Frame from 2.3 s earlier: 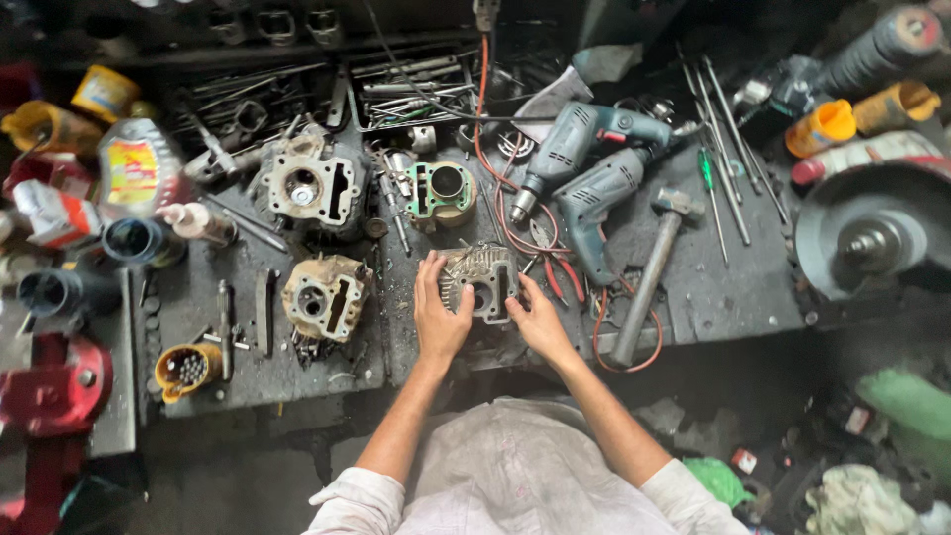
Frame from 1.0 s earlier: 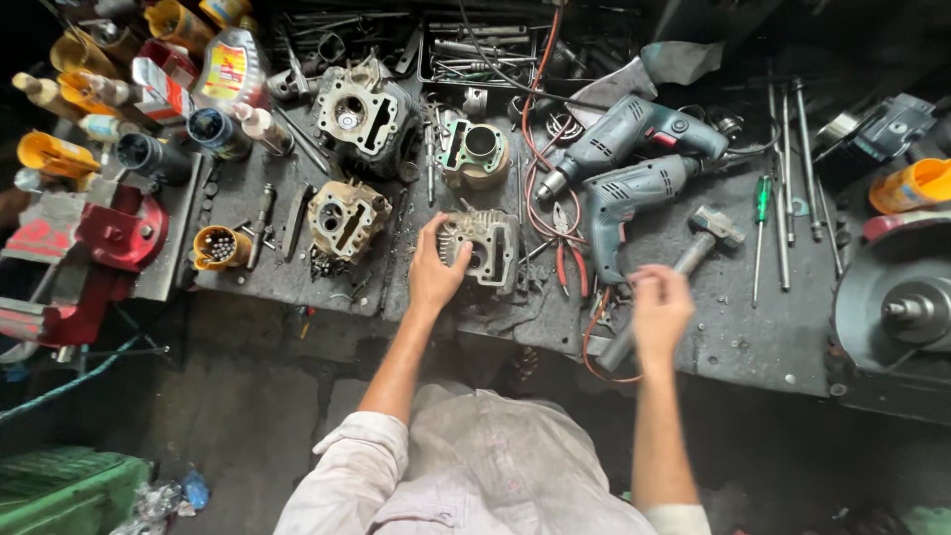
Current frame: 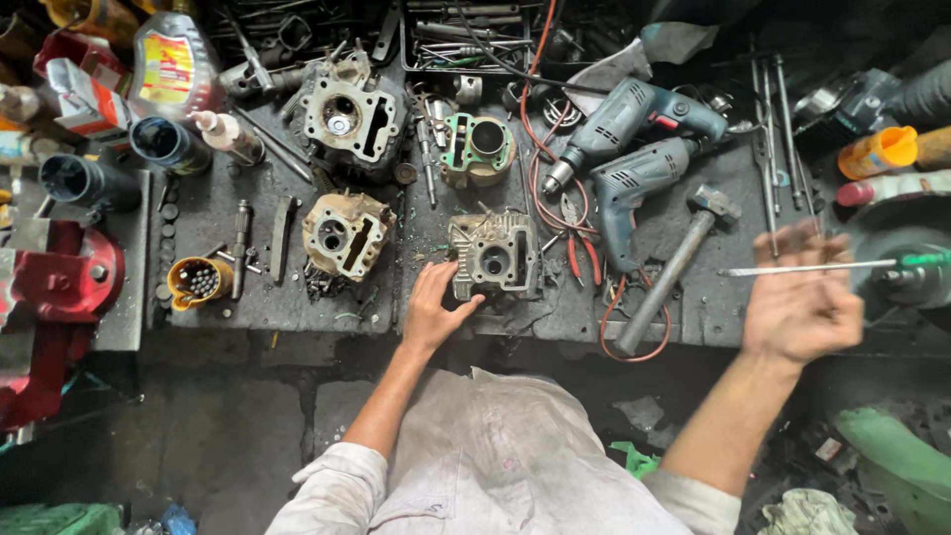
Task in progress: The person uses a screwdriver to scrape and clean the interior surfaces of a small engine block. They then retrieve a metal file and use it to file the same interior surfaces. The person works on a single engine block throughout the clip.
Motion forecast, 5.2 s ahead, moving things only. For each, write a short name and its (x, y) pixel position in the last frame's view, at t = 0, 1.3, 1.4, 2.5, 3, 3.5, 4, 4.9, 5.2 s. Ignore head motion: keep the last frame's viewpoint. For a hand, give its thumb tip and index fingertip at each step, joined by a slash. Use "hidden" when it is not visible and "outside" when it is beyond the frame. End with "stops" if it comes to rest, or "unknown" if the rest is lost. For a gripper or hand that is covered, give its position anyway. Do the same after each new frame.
green-handled screwdriver: (847, 266) (531, 258) (530, 252) (545, 279) (496, 230) (552, 242) (557, 289) (575, 251) (577, 245)
small finned engine block: (493, 256) (499, 278) (500, 275) (503, 279) (500, 281) (504, 281) (505, 279) (521, 276) (514, 276)
left hand: (479, 298)/(454, 262) (472, 260)/(454, 232) (472, 260)/(456, 232) (471, 264)/(460, 237) (472, 264)/(453, 237) (475, 267)/(462, 242) (473, 270)/(477, 248) (494, 256)/(496, 246) (492, 253)/(493, 243)
right hand: (833, 277)/(831, 264) (555, 223)/(546, 247) (585, 201)/(570, 231) (628, 243)/(605, 267) (467, 202)/(476, 206) (608, 180)/(592, 212) (629, 298)/(607, 311) (648, 203)/(632, 233) (655, 198)/(637, 230)

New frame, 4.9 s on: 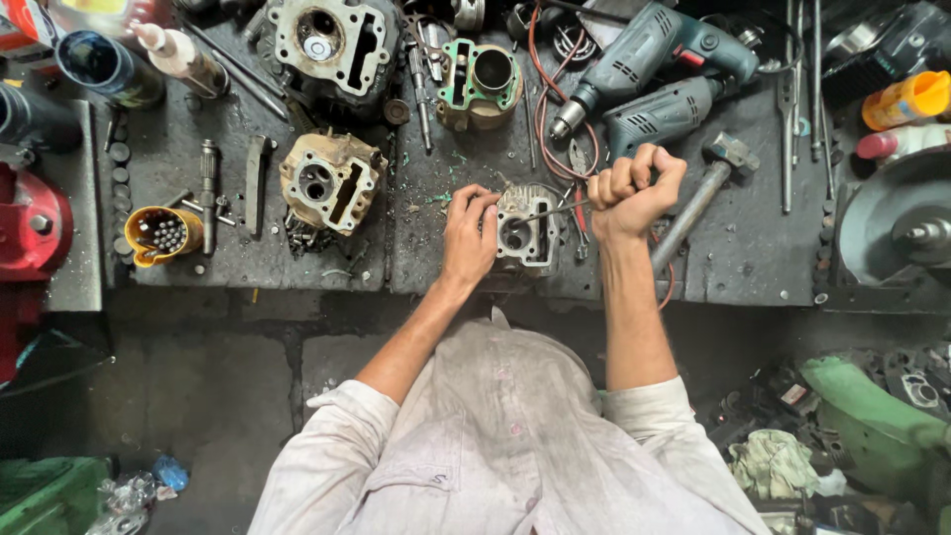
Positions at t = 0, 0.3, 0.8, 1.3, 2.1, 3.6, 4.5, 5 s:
green-handled screwdriver: (582, 205) (586, 198) (565, 237) (594, 207) (591, 240) (587, 234) (568, 238) (597, 232)
right hand: (665, 153)/(645, 186) (673, 147)/(649, 182) (642, 231)/(621, 255) (675, 159)/(654, 190) (677, 231)/(648, 252) (676, 218)/(646, 243) (656, 248)/(618, 238) (712, 263)/(659, 264)

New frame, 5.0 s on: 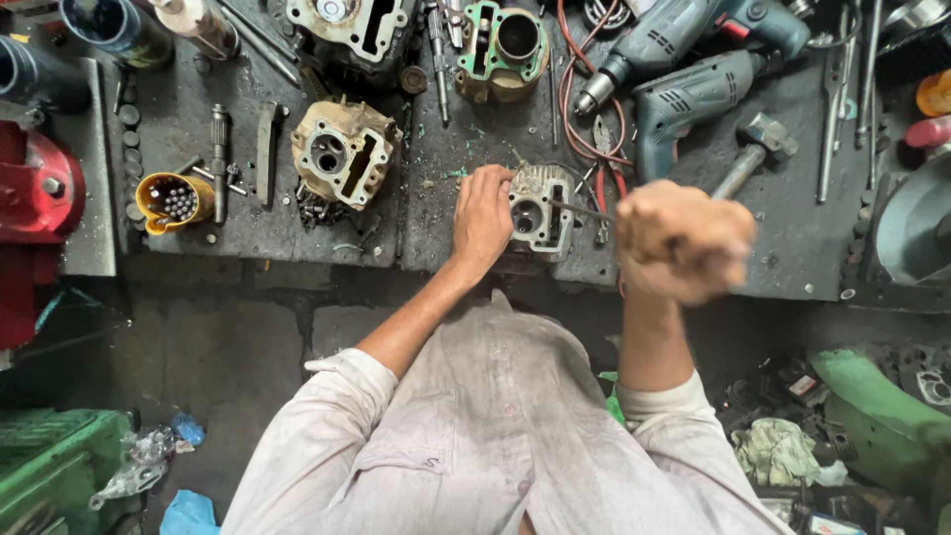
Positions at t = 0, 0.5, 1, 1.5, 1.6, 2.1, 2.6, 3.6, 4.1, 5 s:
green-handled screwdriver: (621, 220) (637, 225) (666, 214) (665, 230) (619, 228) (596, 222) (631, 225) (594, 220) (602, 222) (607, 214)
right hand: (744, 259)/(684, 256) (769, 266)/(704, 266) (807, 239)/(739, 233) (796, 267)/(729, 262) (734, 249)/(681, 249) (702, 222)/(653, 238) (764, 247)/(697, 250) (691, 216)/(652, 234) (685, 223)/(647, 241) (714, 199)/(673, 227)

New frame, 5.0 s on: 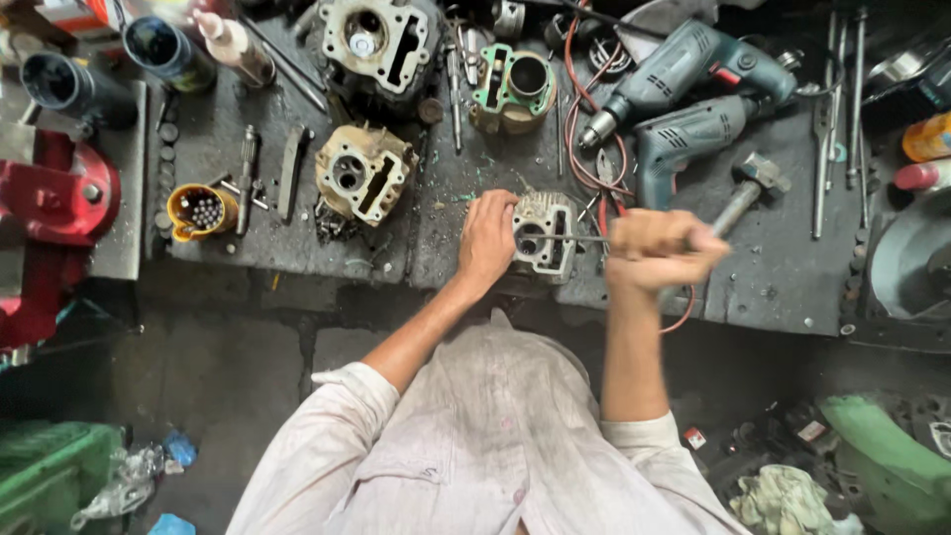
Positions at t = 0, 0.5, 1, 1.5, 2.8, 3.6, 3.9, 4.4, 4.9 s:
green-handled screwdriver: (609, 239) (609, 243) (642, 256) (653, 256) (612, 245) (672, 271) (626, 237) (592, 243) (587, 245)
right hand: (711, 227)/(672, 253) (683, 240)/(653, 258) (760, 261)/(709, 279) (764, 263)/(711, 278) (717, 242)/(681, 236) (816, 287)/(751, 284) (719, 232)/(673, 243) (695, 236)/(653, 249) (683, 237)/(633, 247)

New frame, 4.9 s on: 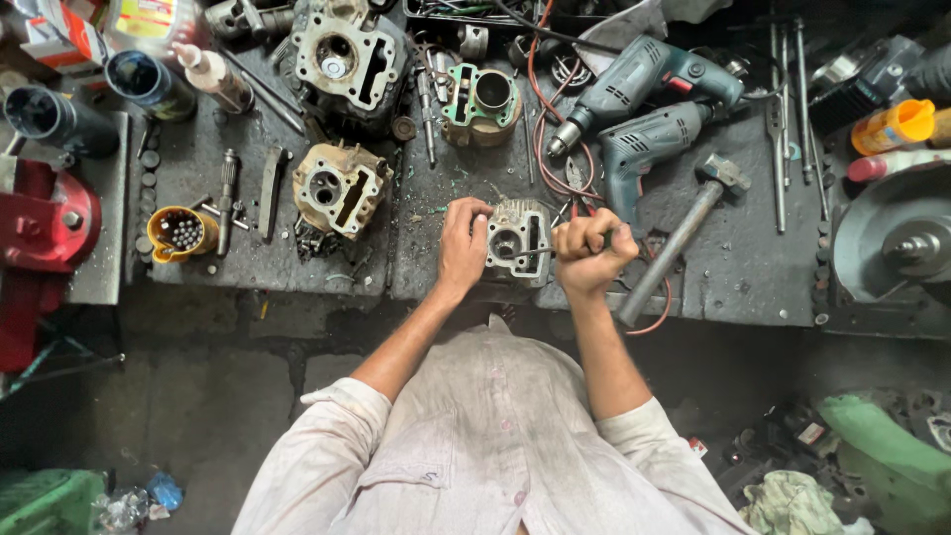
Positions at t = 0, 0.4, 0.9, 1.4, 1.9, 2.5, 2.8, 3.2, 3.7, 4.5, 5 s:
green-handled screwdriver: (562, 248) (681, 234) (773, 197) (753, 181) (743, 188) stops
small finned engine block: (514, 241) (512, 243) (507, 243) (508, 242) (508, 240) (510, 238) (511, 229) (494, 237) (491, 237) (502, 247) (511, 243)
left hand: (480, 216)/(486, 211) (478, 219)/(483, 212) (472, 221)/(479, 216) (474, 220)/(479, 214) (478, 216)/(467, 200) (490, 224)/(466, 199) (490, 220)/(471, 184) (477, 242)/(449, 205) (470, 217)/(469, 189) (481, 226)/(482, 209) (479, 220)/(484, 189)
right hand: (650, 233)/(605, 247) (811, 232)/(747, 250) (908, 238)/(896, 232) (734, 219)/(782, 207) (544, 244)/(553, 223) (540, 245)/(551, 225) (538, 249)/(542, 233) (521, 243)/(536, 219) (508, 259)/(537, 230) (516, 278)/(539, 262) (535, 278)/(565, 252)

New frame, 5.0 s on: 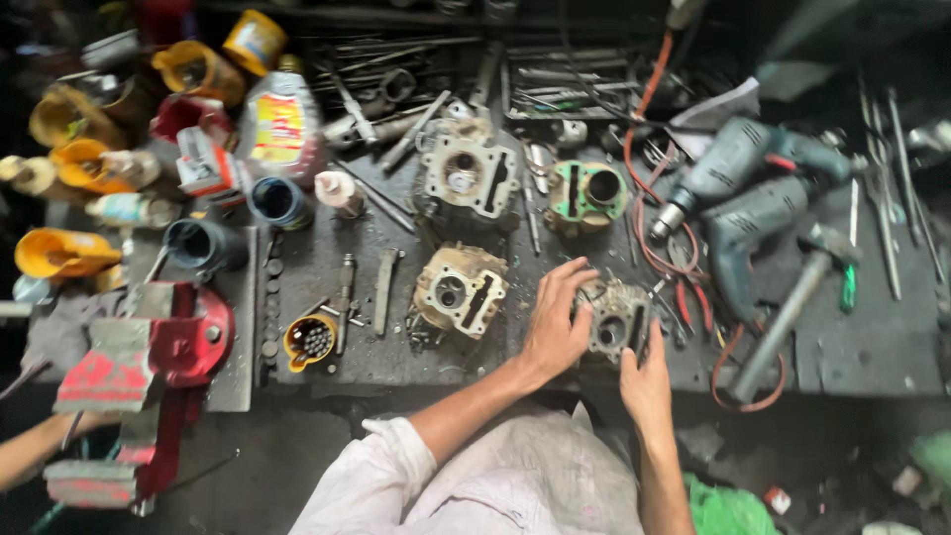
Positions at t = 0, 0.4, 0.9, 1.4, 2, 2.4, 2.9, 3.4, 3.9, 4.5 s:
small finned engine block: (609, 318) (602, 321) (602, 332) (605, 343) (624, 342) (629, 344) (621, 340) (608, 337) (607, 329) (615, 311)
large gray cylinder head: (467, 174) (476, 165) (471, 190) (458, 206) (495, 177) (503, 182) (477, 193) stops
left hand: (589, 305)/(593, 274) (521, 172)/(449, 101) (503, 198)/(456, 141) (452, 241)/(439, 210) (564, 217)/(543, 144) (573, 220)/(529, 140) (417, 173)/(418, 161) (426, 239)/(406, 241) (417, 212)/(402, 214) (408, 233)/(397, 225)
right hand: (627, 346)/(655, 318) (630, 342)/(656, 308) (629, 353)/(653, 303) (635, 370)/(654, 317) (652, 367)/(673, 312) (660, 371)/(677, 313) (651, 366)/(673, 310) (639, 361)/(668, 307) (633, 352)/(658, 303) (636, 331)/(642, 285)

